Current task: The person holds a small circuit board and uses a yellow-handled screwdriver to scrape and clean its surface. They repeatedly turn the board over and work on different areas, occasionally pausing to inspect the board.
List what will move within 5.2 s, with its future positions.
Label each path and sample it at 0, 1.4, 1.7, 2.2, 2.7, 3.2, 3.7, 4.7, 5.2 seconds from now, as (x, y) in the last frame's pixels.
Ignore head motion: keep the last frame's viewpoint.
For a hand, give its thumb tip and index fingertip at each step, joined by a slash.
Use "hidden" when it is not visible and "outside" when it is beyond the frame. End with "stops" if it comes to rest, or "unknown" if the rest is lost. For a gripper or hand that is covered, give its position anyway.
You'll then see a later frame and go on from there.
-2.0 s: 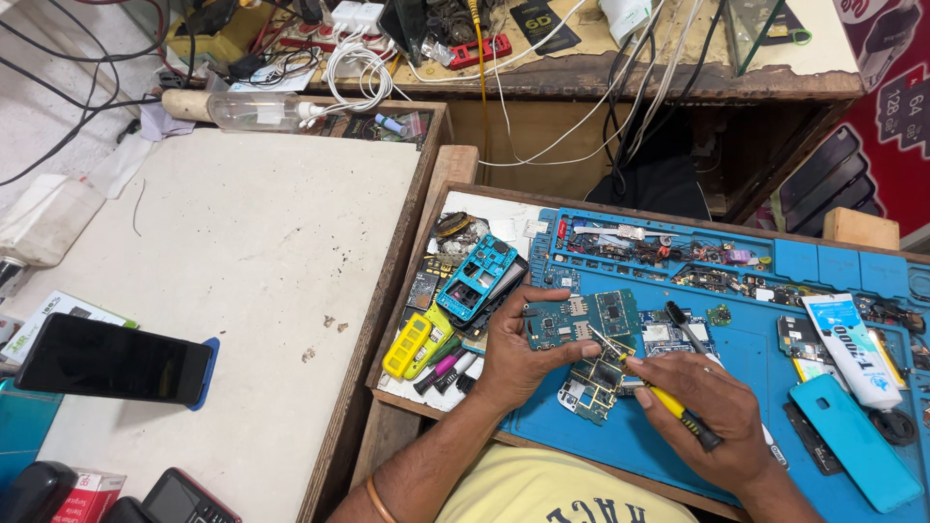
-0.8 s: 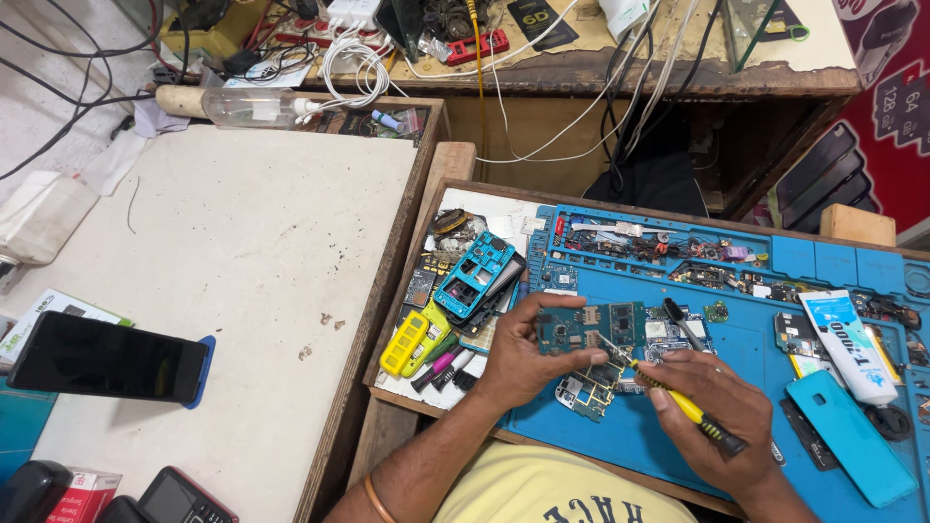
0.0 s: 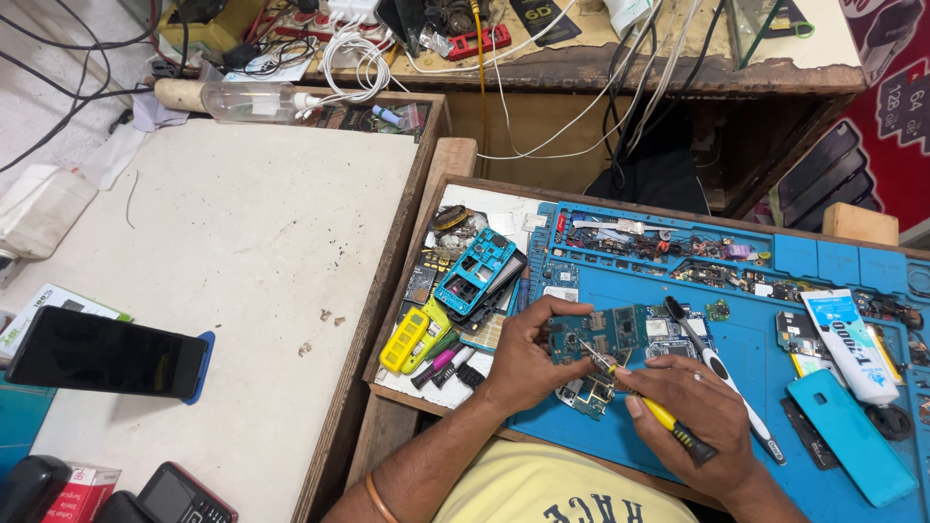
small teal circuit board: (597, 333) (602, 334) (594, 334) (595, 335) (590, 326) (585, 326) (578, 311) (589, 327) (592, 352)
yellow-handled screwdriver: (652, 407) (668, 370) (670, 377) (648, 387) (667, 375) (700, 367) (660, 389) (689, 398) (681, 359)
left hand: (597, 362)/(589, 313) (608, 369)/(596, 319) (605, 366)/(589, 314) (603, 366)/(589, 315) (597, 358)/(580, 307) (596, 358)/(574, 306) (590, 338)/(562, 291) (586, 356)/(582, 299) (590, 380)/(580, 332)
right hand: (629, 402)/(624, 372) (657, 364)/(641, 345) (654, 369)/(643, 345) (634, 385)/(623, 361) (652, 373)/(640, 350) (683, 365)/(673, 334) (642, 381)/(639, 352) (670, 387)/(661, 359) (652, 377)/(655, 341)

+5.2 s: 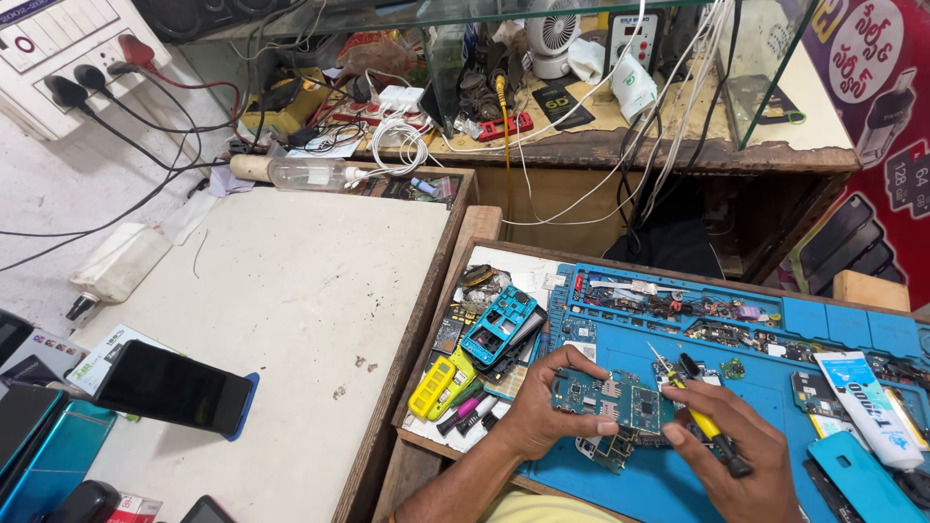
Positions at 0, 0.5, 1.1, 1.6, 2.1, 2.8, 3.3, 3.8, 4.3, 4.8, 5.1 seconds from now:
small teal circuit board: (610, 402) (619, 408) (627, 402) (627, 410) (619, 409) (625, 407) (624, 403) (624, 402) (616, 404) (589, 364) (586, 360)
left hand: (608, 428)/(598, 382) (610, 436)/(604, 386) (605, 420)/(607, 372) (580, 419)/(603, 383) (575, 407)/(594, 382) (583, 408)/(598, 385) (582, 408)/(600, 383) (582, 406)/(600, 378) (619, 441)/(620, 384) (601, 389)/(588, 346) (601, 387)/(585, 340)
right hand: (670, 430)/(672, 394) (662, 447)/(672, 398) (665, 441)/(679, 396) (665, 449)/(677, 401) (654, 453)/(668, 405) (664, 440)/(673, 399) (665, 440)/(674, 399) (662, 443)/(674, 399) (655, 448)/(670, 399) (689, 428)/(688, 392) (677, 429)/(681, 393)

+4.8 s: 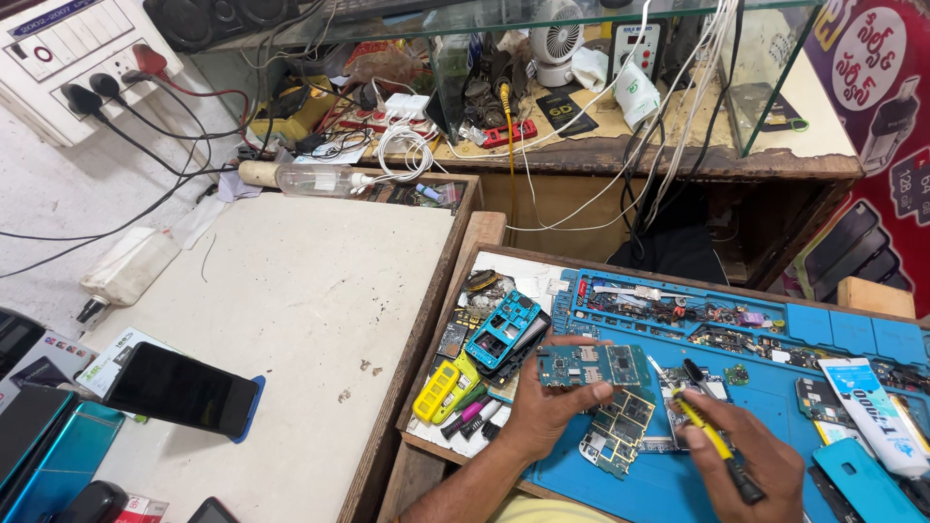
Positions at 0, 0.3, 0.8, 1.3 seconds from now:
right hand: (693, 429)/(693, 393) (681, 431)/(685, 395) (681, 431)/(676, 405) (694, 421)/(681, 400)

